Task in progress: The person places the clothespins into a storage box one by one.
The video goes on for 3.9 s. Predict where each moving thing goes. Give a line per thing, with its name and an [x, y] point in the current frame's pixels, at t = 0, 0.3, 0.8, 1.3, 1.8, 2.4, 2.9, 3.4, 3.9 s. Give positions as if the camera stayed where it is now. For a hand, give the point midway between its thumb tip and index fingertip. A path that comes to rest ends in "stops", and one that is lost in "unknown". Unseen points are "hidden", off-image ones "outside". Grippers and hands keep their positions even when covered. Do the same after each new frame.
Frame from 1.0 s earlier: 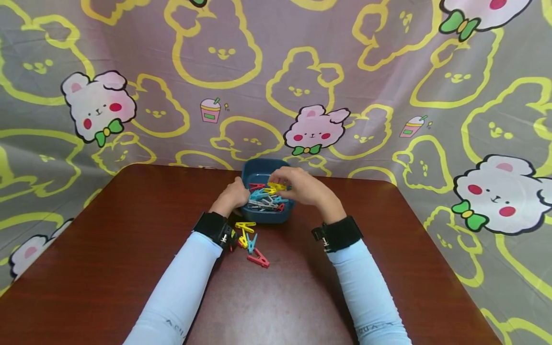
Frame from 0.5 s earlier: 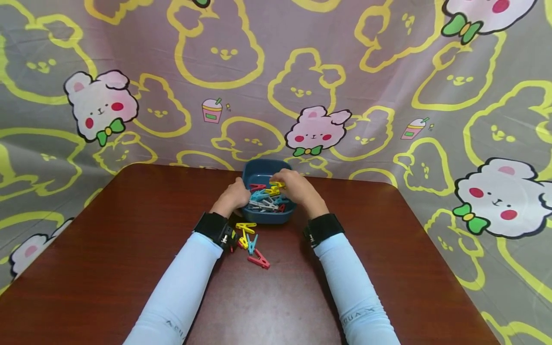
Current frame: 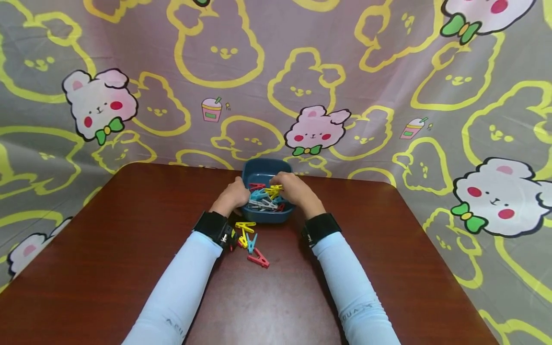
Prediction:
left hand: [242, 183] [242, 183] [242, 183] [241, 182] [247, 200] [233, 248] [232, 250] [231, 256] [237, 250]
right hand: [274, 188] [285, 177] [291, 189] stops

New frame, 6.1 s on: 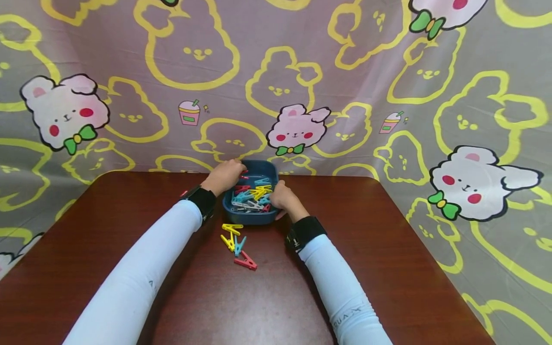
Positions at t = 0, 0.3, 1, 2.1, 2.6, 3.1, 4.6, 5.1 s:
red clothespin: [246, 262] [246, 262] [246, 262] [246, 262] [247, 264] [249, 265] [249, 179] [245, 186]
left hand: [243, 174] [242, 175] [242, 172] [248, 250] [251, 272] [253, 274] [253, 187] [246, 187]

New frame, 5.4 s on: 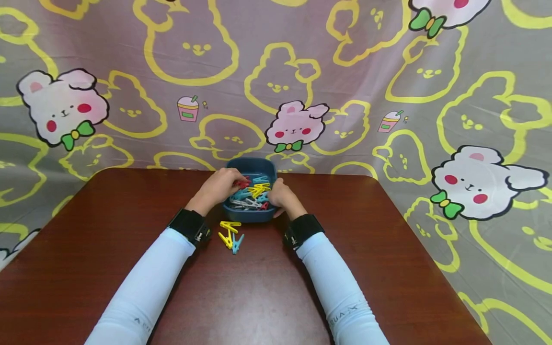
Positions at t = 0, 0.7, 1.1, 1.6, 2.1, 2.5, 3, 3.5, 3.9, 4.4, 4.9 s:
left hand: [243, 185] [241, 185] [240, 185] [251, 188] [249, 227] [239, 250] [242, 256] [238, 254] [239, 254] [240, 253] [244, 252]

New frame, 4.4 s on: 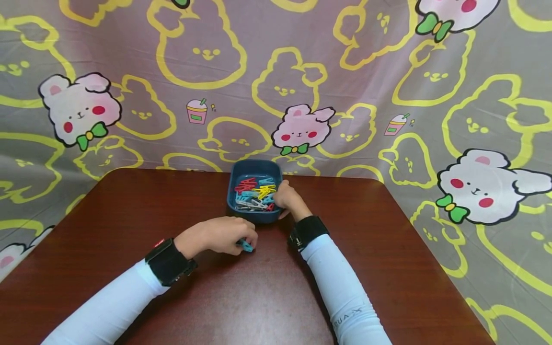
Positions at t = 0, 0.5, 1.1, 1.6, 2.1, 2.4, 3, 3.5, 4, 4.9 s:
blue clothespin: [246, 246] [248, 244] [248, 201] [246, 174] [248, 179] [247, 180] stops
left hand: [246, 253] [250, 252] [253, 208] [248, 176] [248, 180] [247, 182] [247, 180] [245, 173] [237, 195] [228, 254]

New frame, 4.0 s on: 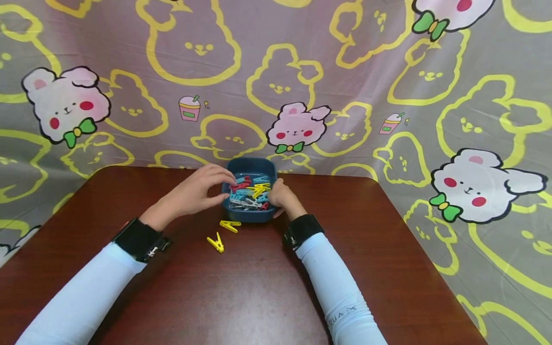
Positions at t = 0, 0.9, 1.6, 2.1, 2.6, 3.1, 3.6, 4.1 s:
yellow clothespin: [216, 243] [217, 245] [216, 247] [218, 246] [219, 246] [227, 231] [239, 183] [244, 192]
left hand: [231, 195] [222, 254] [217, 254] [220, 254] [223, 252] [230, 236] [241, 185] [244, 193]

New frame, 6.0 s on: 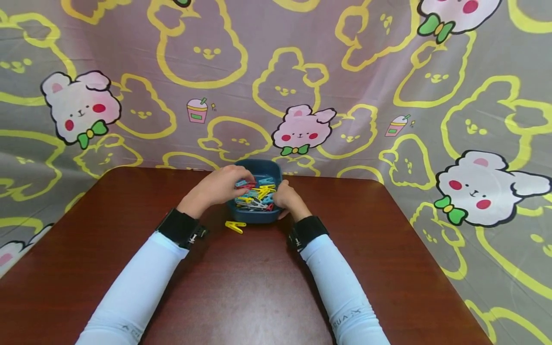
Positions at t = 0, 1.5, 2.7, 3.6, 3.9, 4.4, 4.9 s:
yellow clothespin: [235, 226] [236, 237] [245, 244] [251, 244] [261, 206] [261, 180] [262, 187]
left hand: [251, 189] [238, 244] [248, 246] [254, 249] [265, 211] [260, 180] [260, 180]

